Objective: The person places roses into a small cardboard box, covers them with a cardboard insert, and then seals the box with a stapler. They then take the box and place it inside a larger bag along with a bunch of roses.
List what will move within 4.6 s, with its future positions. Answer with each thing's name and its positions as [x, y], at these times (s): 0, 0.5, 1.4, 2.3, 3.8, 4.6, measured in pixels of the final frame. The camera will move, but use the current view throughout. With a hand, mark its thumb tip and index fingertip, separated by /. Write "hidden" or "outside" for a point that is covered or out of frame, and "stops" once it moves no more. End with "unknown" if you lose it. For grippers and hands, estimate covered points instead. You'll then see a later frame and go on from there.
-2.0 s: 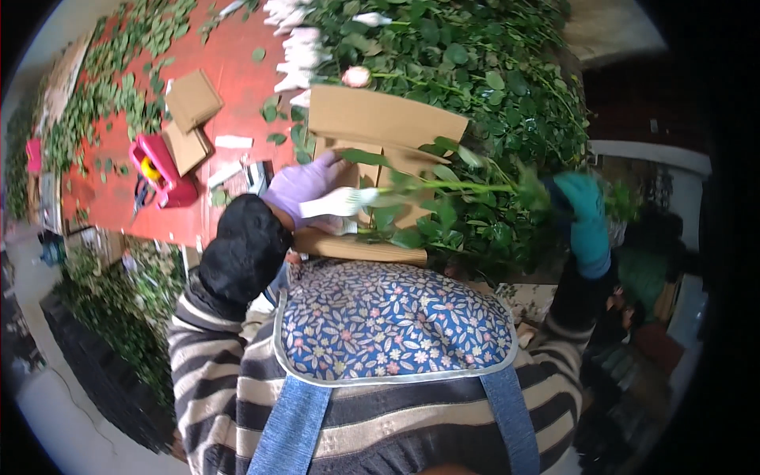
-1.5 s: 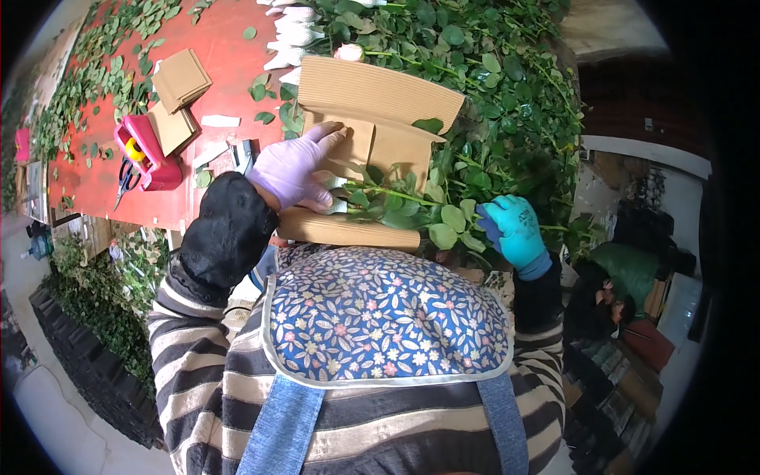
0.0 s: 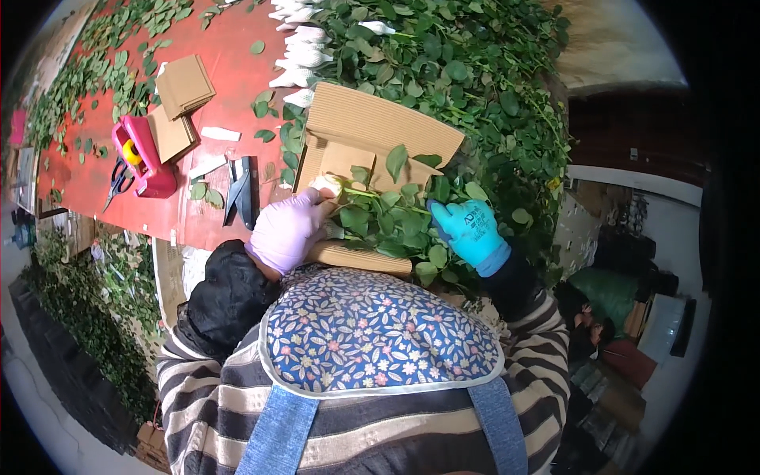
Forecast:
long-stemmed pink rose: [410, 203] [361, 215] stops
long-stemmed pink rose: [437, 43] [437, 43] [425, 185] [424, 213] [461, 230] [461, 230]
long-stemmed pink rose: hidden hidden hidden hidden [443, 10] [497, 149]
white mesh bud sleeve: [375, 27] [375, 27] [324, 170] [337, 181] [391, 189] [391, 189]
left hand: [324, 231]/[334, 205] [319, 229]/[330, 210] [317, 233]/[335, 201] [307, 230]/[338, 199] [306, 259]/[334, 223] [306, 238]/[330, 196]
right hand: [442, 221]/[434, 208] [485, 171]/[483, 155] [451, 195]/[441, 177] [438, 238]/[435, 220] [417, 15]/[413, 11] [486, 164]/[490, 145]

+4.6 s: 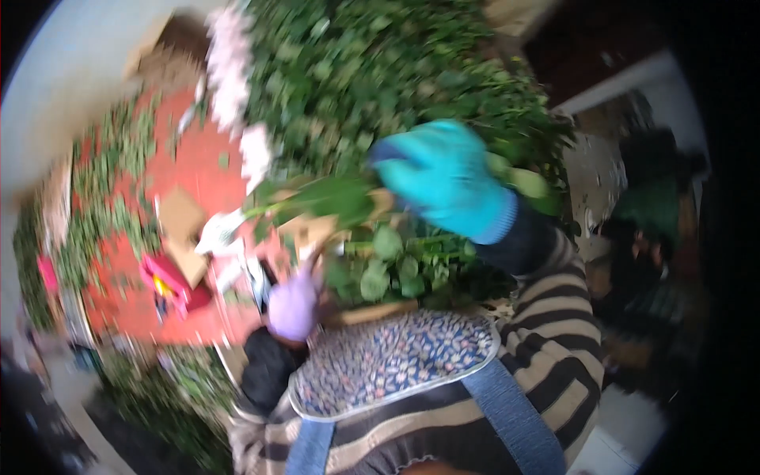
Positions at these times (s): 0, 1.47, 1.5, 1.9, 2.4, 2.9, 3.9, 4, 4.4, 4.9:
long-stemmed pink rose: hidden hidden hidden hidden [372, 282] [372, 282] [333, 279] stops
long-stemmed pink rose: [398, 247] [398, 247] [398, 247] [398, 247] [352, 246] [352, 249] [379, 236] stops
long-stemmed pink rose: [356, 192] [405, 234] [405, 236] [400, 232] [393, 235] [390, 229] stops
white mesh bud sleeve: [218, 233] [325, 240] [327, 239] [269, 237] hidden hidden hidden hidden hidden hidden
white mesh bud sleeve: [330, 245] [330, 245] [330, 245] [330, 245] [313, 245] [266, 249] hidden hidden hidden hidden
white mesh bud sleeve: hidden [325, 280] [325, 280] [325, 280] [325, 280] [325, 280] [274, 281] [285, 298] hidden hidden
white mesh bud sleeve: hidden [333, 298] [333, 298] [333, 298] [333, 298] [333, 298] [333, 298] [333, 298] [333, 296] [245, 354]
left hand: [321, 297]/[325, 258] [315, 254]/[312, 224] [317, 253]/[314, 227] [247, 258]/[254, 261] [311, 255]/[308, 250] [243, 259]/[246, 262] [261, 284]/[259, 291] [274, 294]/[269, 300] [323, 299]/[312, 299] [237, 365]/[235, 367]
right hand: [400, 187]/[390, 173] [372, 245]/[365, 232] [372, 244]/[365, 232] [365, 240]/[363, 232] [367, 245]/[366, 237] [368, 240]/[364, 228] [364, 275]/[364, 269] [359, 276]/[360, 267] [360, 297]/[365, 289] [371, 292]/[379, 288]

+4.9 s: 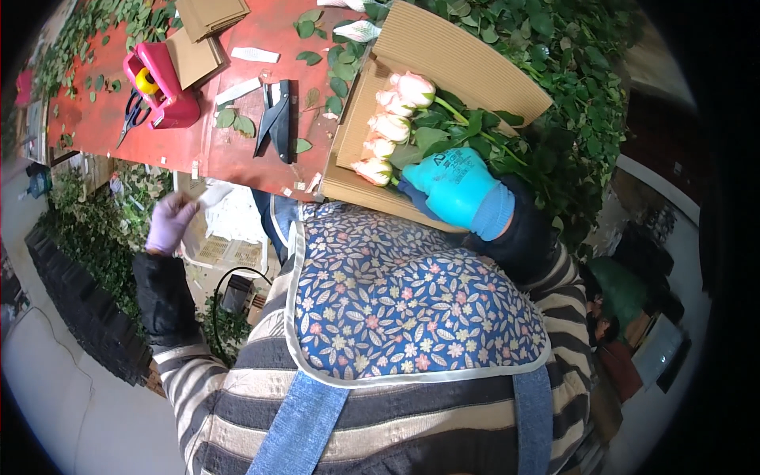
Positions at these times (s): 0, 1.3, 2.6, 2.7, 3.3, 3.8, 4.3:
long-stemmed pink rose: [481, 132] [481, 132] [487, 127] [493, 131] [507, 127] [486, 130] [505, 123]
long-stemmed pink rose: [439, 198] [445, 202] hidden hidden hidden hidden [469, 194]
left hand: [198, 205]/[195, 207] [377, 174]/[388, 156] [388, 174]/[404, 130] [390, 174]/[407, 129] [386, 173]/[410, 131] [378, 170]/[418, 110] [364, 171]/[402, 99]
right hand: [413, 187]/[422, 187] [415, 170]/[424, 165] [433, 124]/[446, 119] [435, 112]/[451, 111] [452, 105]/[461, 101] [435, 105]/[437, 95] [549, 185]/[554, 161]

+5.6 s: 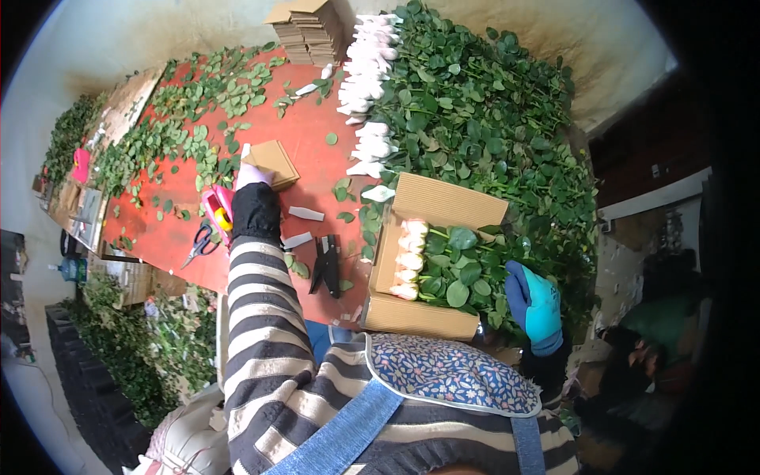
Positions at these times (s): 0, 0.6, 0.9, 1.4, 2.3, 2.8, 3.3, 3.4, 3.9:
corrugated cardboard box wrapper: [433, 255] [433, 255] [433, 255] [433, 255] [431, 235] [426, 240] [426, 247] [426, 241] [430, 235]
cardboard insert: [272, 164] [299, 174] [423, 259] [417, 247] [405, 226] [415, 223] [403, 227] [409, 225] [425, 214]
left hand: [273, 164]/[248, 151] [288, 202]/[292, 196] [403, 276]/[397, 273] [396, 255]/[388, 241] [403, 252]/[397, 214] [412, 237]/[398, 226] [412, 285]/[406, 254] [415, 275]/[410, 245] [428, 241]/[418, 211]
right hand: [513, 282]/[515, 263] [479, 269]/[479, 250] [437, 248]/[438, 260] [429, 234]/[433, 251] [427, 279]/[422, 268] [431, 245]/[433, 243] [425, 238]/[433, 232] [431, 213]/[437, 191] [438, 207]/[452, 188]

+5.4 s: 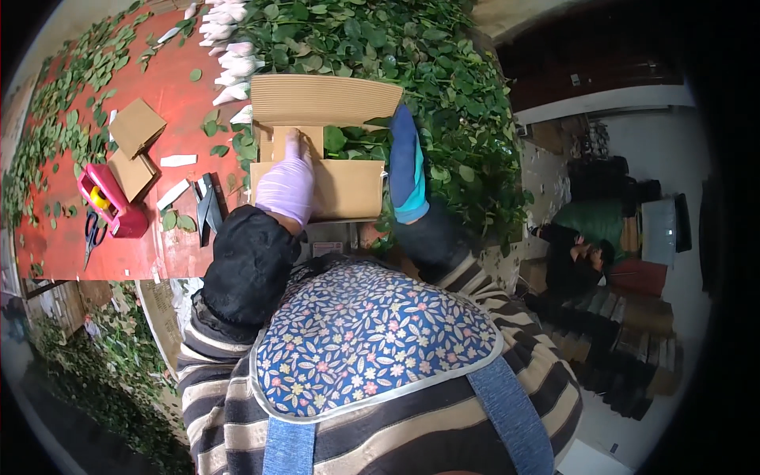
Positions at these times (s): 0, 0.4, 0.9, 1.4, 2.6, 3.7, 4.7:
corrugated cardboard box wrapper: [323, 152] [328, 156] [326, 151] [319, 145] [310, 149] [314, 164] [306, 165]
left hand: [299, 176]/[301, 136] [312, 166]/[297, 140] [308, 180]/[291, 139] [305, 195]/[291, 135] [303, 180]/[284, 140] [248, 162]/[257, 170] [233, 170]/[235, 177]
right hand: [406, 142]/[407, 115] [403, 142]/[402, 119] [444, 119]/[444, 77] [608, 160]/[597, 110] [317, 162]/[313, 153] [328, 174]/[318, 153] [278, 203]/[265, 171]

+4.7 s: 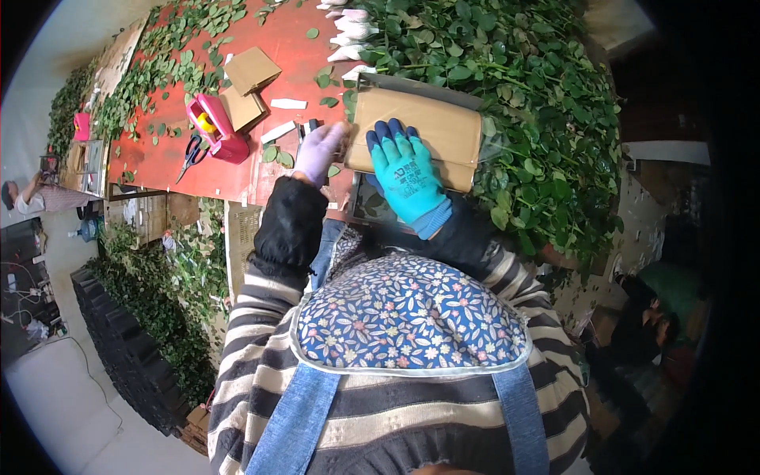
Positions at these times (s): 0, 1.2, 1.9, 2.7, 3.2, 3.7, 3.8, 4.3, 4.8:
corrugated cardboard box wrapper: [416, 137] [448, 151] [460, 146] [471, 140] [473, 142] [463, 145] [456, 153] [444, 217] [442, 239]
black plier stapler: [309, 133] [375, 151] [325, 163] [325, 177] [357, 167] [331, 143] [321, 130] [292, 125] [298, 119]
left hand: [342, 127]/[344, 134] [345, 168]/[357, 155] [342, 172]/[350, 158] [360, 178]/[371, 149] [387, 145]/[388, 137] [358, 164]/[370, 152] [358, 156]/[367, 151] [349, 154]/[352, 171] [350, 180]/[340, 190]
right hand: [381, 167]/[373, 133] [417, 192]/[417, 155] [527, 159]/[522, 142] [531, 158]/[533, 139] [530, 161]/[535, 141] [522, 173]/[531, 151] [518, 181]/[527, 159] [508, 241]/[517, 215] [507, 266]/[514, 239]

